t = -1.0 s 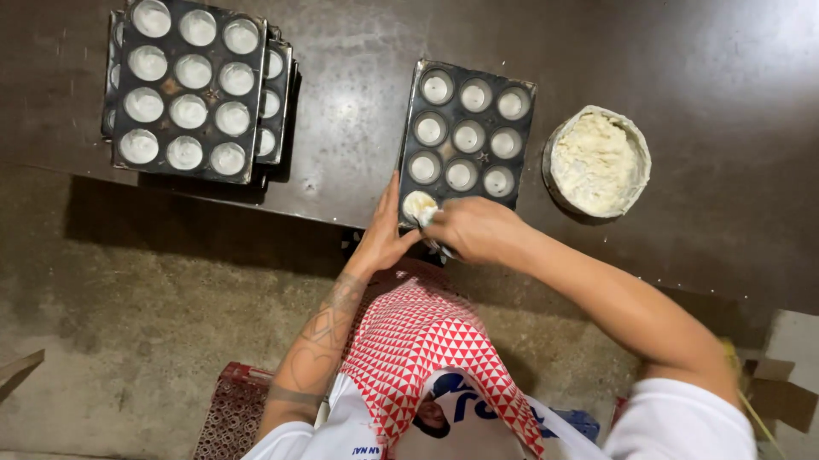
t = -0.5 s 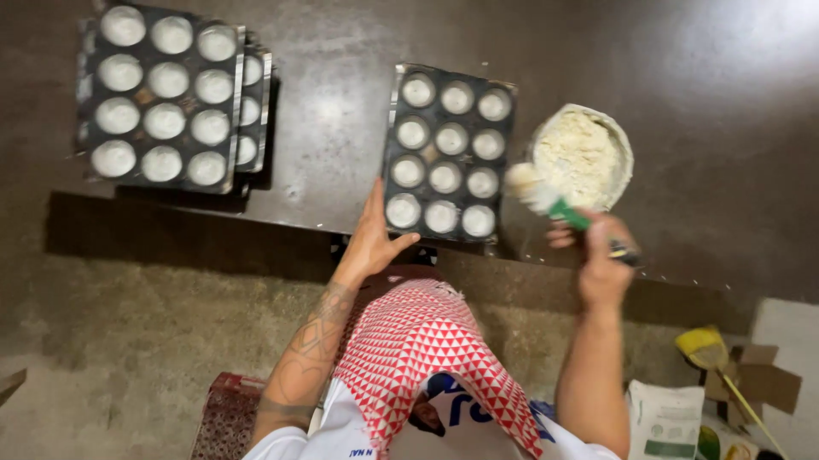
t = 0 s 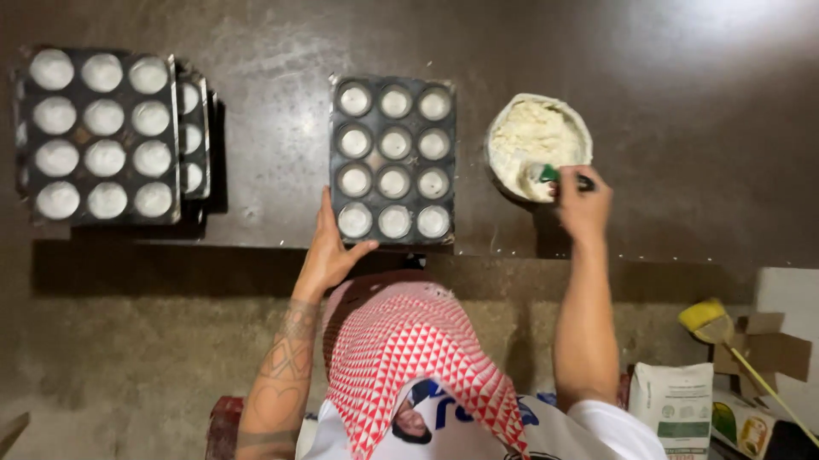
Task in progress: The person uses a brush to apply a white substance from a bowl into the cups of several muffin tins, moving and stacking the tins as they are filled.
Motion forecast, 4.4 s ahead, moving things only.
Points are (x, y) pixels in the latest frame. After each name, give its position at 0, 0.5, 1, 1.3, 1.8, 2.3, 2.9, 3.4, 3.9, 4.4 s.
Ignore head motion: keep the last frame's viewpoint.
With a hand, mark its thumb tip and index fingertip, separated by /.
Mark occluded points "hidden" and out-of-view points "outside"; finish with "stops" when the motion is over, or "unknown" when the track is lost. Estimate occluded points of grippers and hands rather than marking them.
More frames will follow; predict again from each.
green-handled pastry brush: (553, 176) (441, 185) (588, 192) (559, 180) (419, 197) (509, 189) (576, 183) (370, 193) (537, 192) (564, 175)
left hand: (376, 244)/(320, 185) (378, 241)/(324, 183) (381, 241)/(329, 184) (383, 243)/(331, 185) (383, 246)/(328, 189) (386, 247)/(337, 187) (382, 246)/(329, 187) (383, 247)/(328, 189) (390, 250)/(341, 192) (381, 246)/(328, 188)
right hand: (563, 167)/(558, 172) (442, 193)/(439, 187) (598, 189)/(590, 188) (568, 169)/(571, 175) (453, 222)/(420, 207) (539, 195)/(520, 185) (580, 180)/(576, 178) (387, 210)/(367, 196) (561, 191)/(544, 184) (572, 169)/(563, 171)

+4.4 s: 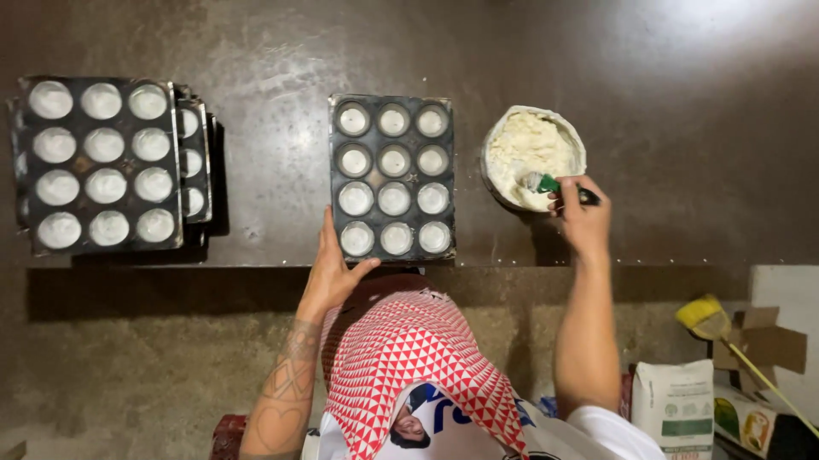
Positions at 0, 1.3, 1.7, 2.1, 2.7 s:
green-handled pastry brush: (557, 187) (547, 186) (431, 183) (432, 152) (539, 174)
right hand: (565, 181)/(556, 182) (547, 176)/(543, 180) (470, 211)/(432, 191) (445, 134)/(433, 140) (538, 168)/(539, 169)

